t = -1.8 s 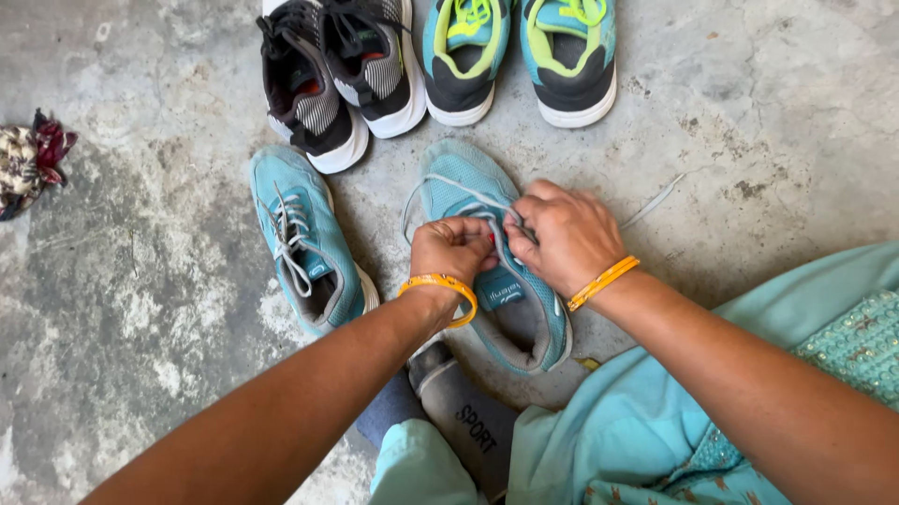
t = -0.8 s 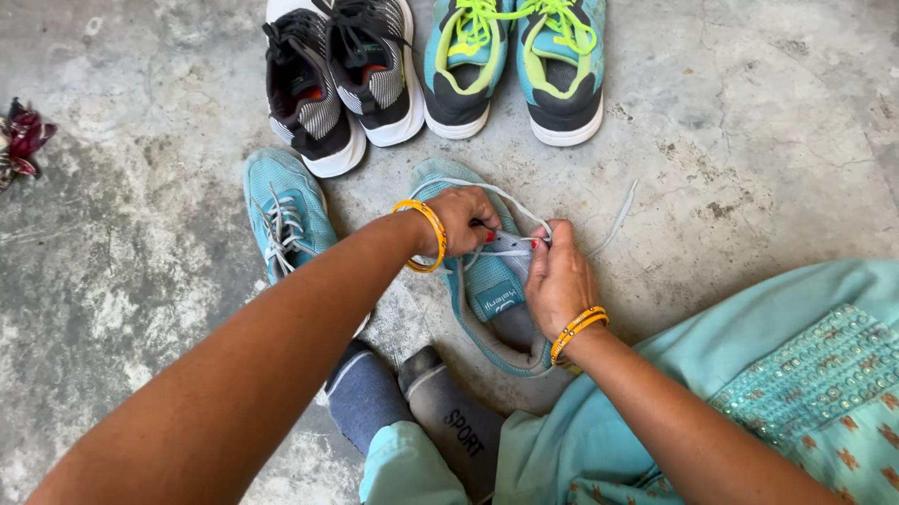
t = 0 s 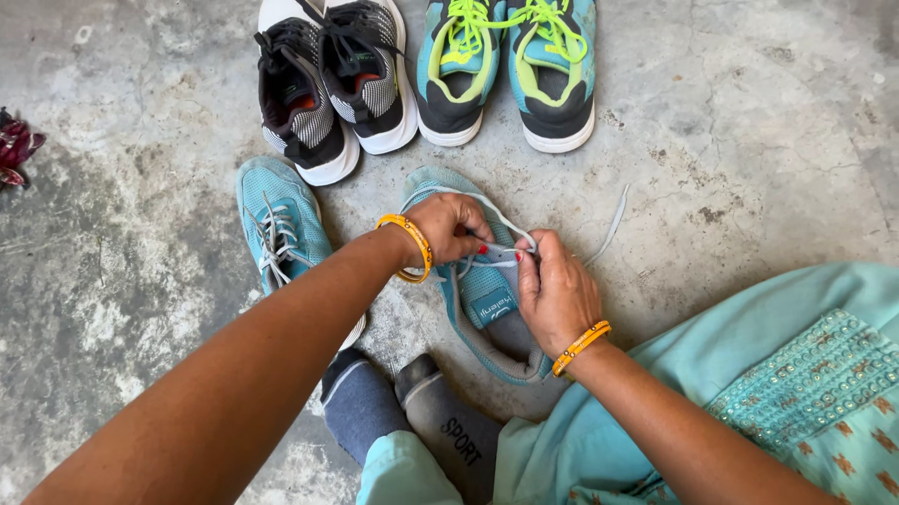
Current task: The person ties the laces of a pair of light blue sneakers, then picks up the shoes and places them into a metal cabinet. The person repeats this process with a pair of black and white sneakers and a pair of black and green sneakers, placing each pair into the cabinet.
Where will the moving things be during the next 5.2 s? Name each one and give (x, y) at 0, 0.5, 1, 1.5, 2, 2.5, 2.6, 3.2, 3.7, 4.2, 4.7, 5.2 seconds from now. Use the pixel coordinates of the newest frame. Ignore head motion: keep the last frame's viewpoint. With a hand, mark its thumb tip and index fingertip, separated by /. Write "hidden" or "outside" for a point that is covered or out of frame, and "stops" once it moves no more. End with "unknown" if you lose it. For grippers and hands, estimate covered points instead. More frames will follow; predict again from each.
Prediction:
left hand: (478, 250)/(491, 240) (481, 254)/(488, 240) (478, 256)/(480, 242) (491, 254)/(471, 253) (480, 267)/(464, 243) (486, 269)/(463, 243) (485, 268)/(464, 242) (483, 270)/(463, 235) (480, 272)/(467, 228) (476, 257)/(465, 243) (479, 259)/(476, 244) (473, 256)/(464, 243)
right hand: (522, 254)/(527, 242) (518, 238)/(514, 229) (501, 249)/(505, 249) (505, 252)/(506, 247) (506, 252)/(502, 244) (501, 264)/(506, 254) (499, 264)/(506, 253) (493, 261)/(501, 252) (499, 261)/(493, 247) (493, 251)/(507, 250) (495, 257)/(493, 243) (485, 255)/(486, 230)

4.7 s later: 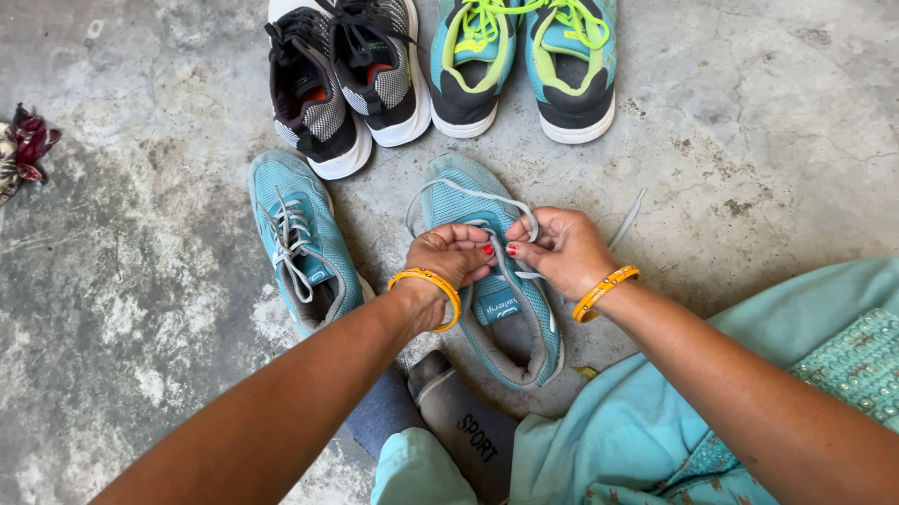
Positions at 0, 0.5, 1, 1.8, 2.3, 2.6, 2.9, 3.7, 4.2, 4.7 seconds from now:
light blue sneaker with grey laces: (493, 274) (492, 273) (493, 272) (485, 270) (482, 270) (485, 272) (485, 268) (483, 270) (484, 342) (486, 266)
left hand: (491, 251)/(488, 236) (485, 249)/(476, 236) (474, 246)/(468, 230) (470, 258)/(469, 256) (331, 337)/(341, 331) (95, 321)/(127, 326) (132, 261)/(144, 279) outside/(10, 254) (438, 266)/(431, 235) (478, 300)/(449, 277)
right hand: (508, 250)/(505, 235) (498, 248)/(498, 222) (512, 252)/(512, 198) (500, 273)/(485, 251) (499, 262)/(502, 235) (503, 258)/(503, 212) (504, 260)/(491, 220) (502, 265)/(491, 231) (482, 276)/(442, 198) (495, 268)/(487, 262)

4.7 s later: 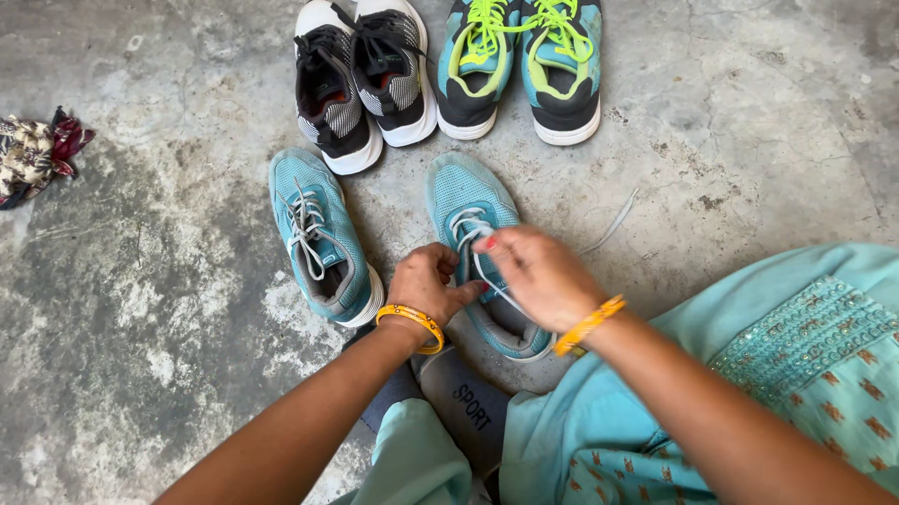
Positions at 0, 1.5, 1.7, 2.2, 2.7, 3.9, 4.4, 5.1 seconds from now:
left hand: (476, 288)/(450, 267) (454, 280)/(454, 267) (455, 281)/(457, 266) (447, 275)/(455, 268) (433, 263)/(437, 265) (446, 213)/(451, 158) (450, 216)/(453, 180) (489, 270)/(485, 261)
right hand: (492, 250)/(485, 247) (468, 278)/(476, 273) (464, 274)/(470, 264) (466, 280)/(471, 280) (476, 287)/(469, 255) (453, 221)/(438, 194) (505, 208)/(493, 200) (497, 242)/(497, 227)

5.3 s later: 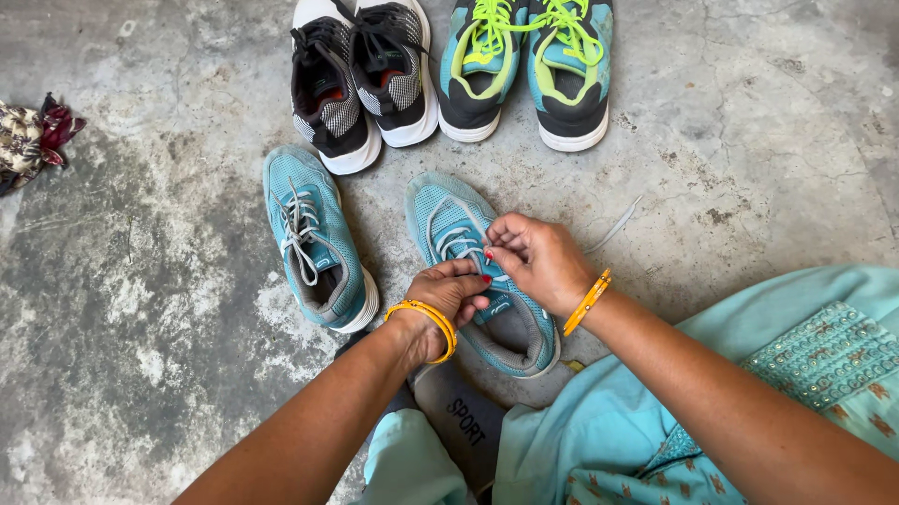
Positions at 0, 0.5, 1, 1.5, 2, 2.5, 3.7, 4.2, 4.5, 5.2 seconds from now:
left hand: (486, 281)/(483, 269) (476, 274)/(481, 267) (484, 270)/(486, 268) (484, 272)/(482, 265) (491, 278)/(490, 269) (492, 281)/(493, 268) (494, 281)/(494, 277) (491, 283)/(487, 275) (488, 284)/(486, 278) (460, 275)/(452, 277)
right hand: (489, 254)/(490, 241) (496, 263)/(501, 253) (501, 260)/(496, 251) (500, 255)/(499, 248) (502, 262)/(513, 264) (497, 277)/(516, 266) (515, 274)/(513, 264) (516, 271)/(511, 261) (510, 263)/(504, 256) (504, 274)/(506, 233)

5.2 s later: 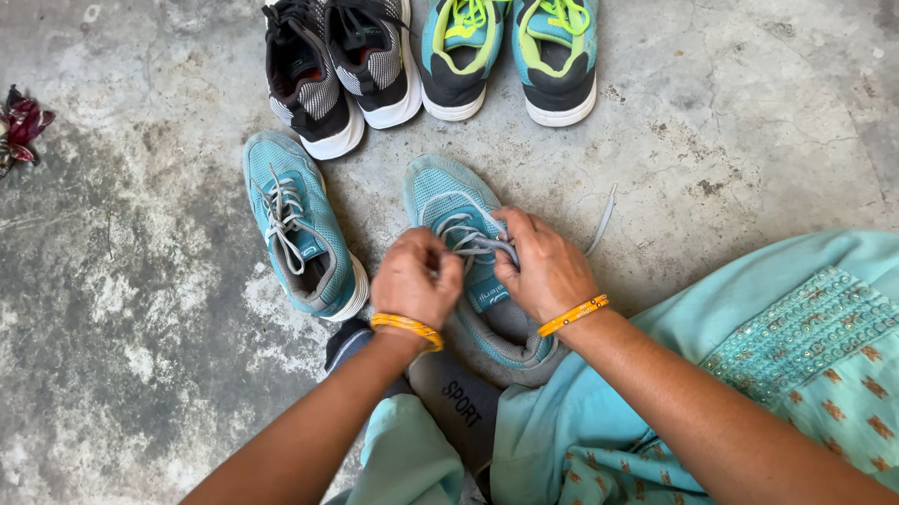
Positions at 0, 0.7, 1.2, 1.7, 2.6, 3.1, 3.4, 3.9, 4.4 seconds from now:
left hand: (452, 255)/(443, 257) (303, 336)/(304, 351) (421, 455)/(424, 446) (457, 306)/(453, 301) (449, 300)/(453, 284) (439, 267)/(447, 261) (441, 276)/(444, 269) (446, 284)/(449, 274) (429, 282)/(429, 280)
right hand: (496, 252)/(497, 210) (504, 270)/(486, 230) (504, 268)/(483, 230) (500, 295)/(487, 285) (465, 294)/(472, 278) (458, 270)/(463, 259) (463, 281)/(457, 270) (459, 286)/(460, 275) (463, 296)/(465, 267)

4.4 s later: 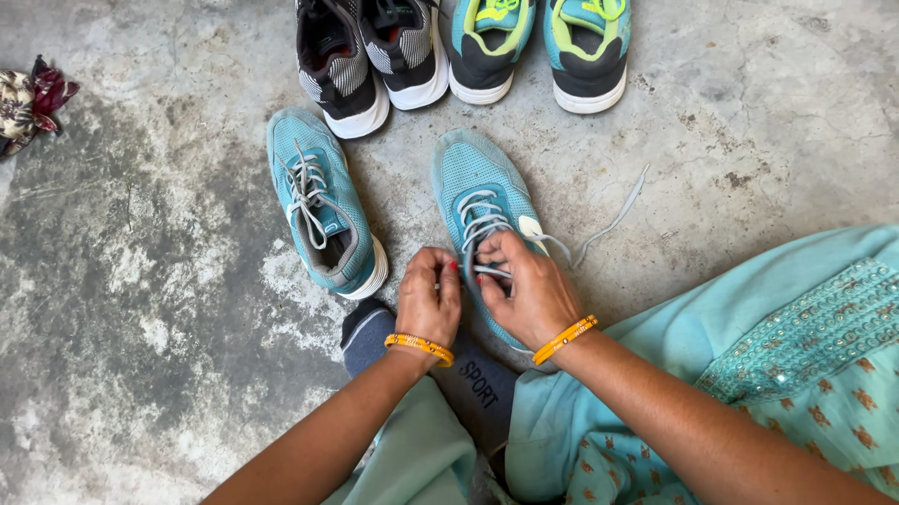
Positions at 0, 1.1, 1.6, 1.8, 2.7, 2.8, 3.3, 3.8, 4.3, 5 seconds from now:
left hand: (447, 265)/(448, 263) (409, 183)/(413, 182) (372, 122)/(377, 126) (432, 141)/(434, 142) (459, 212)/(461, 220) (450, 211)/(463, 197) (343, 226)/(355, 225) (416, 173)/(436, 168) (469, 159)/(483, 136) (457, 237)/(456, 235)
right hand: (483, 279)/(486, 249) (523, 181)/(517, 185) (529, 201)/(515, 203) (493, 206)/(482, 199) (452, 214)/(444, 201) (450, 208)/(446, 196) (534, 235)/(535, 227) (485, 192)/(484, 184) (478, 243)/(459, 238) (470, 235)/(453, 213)

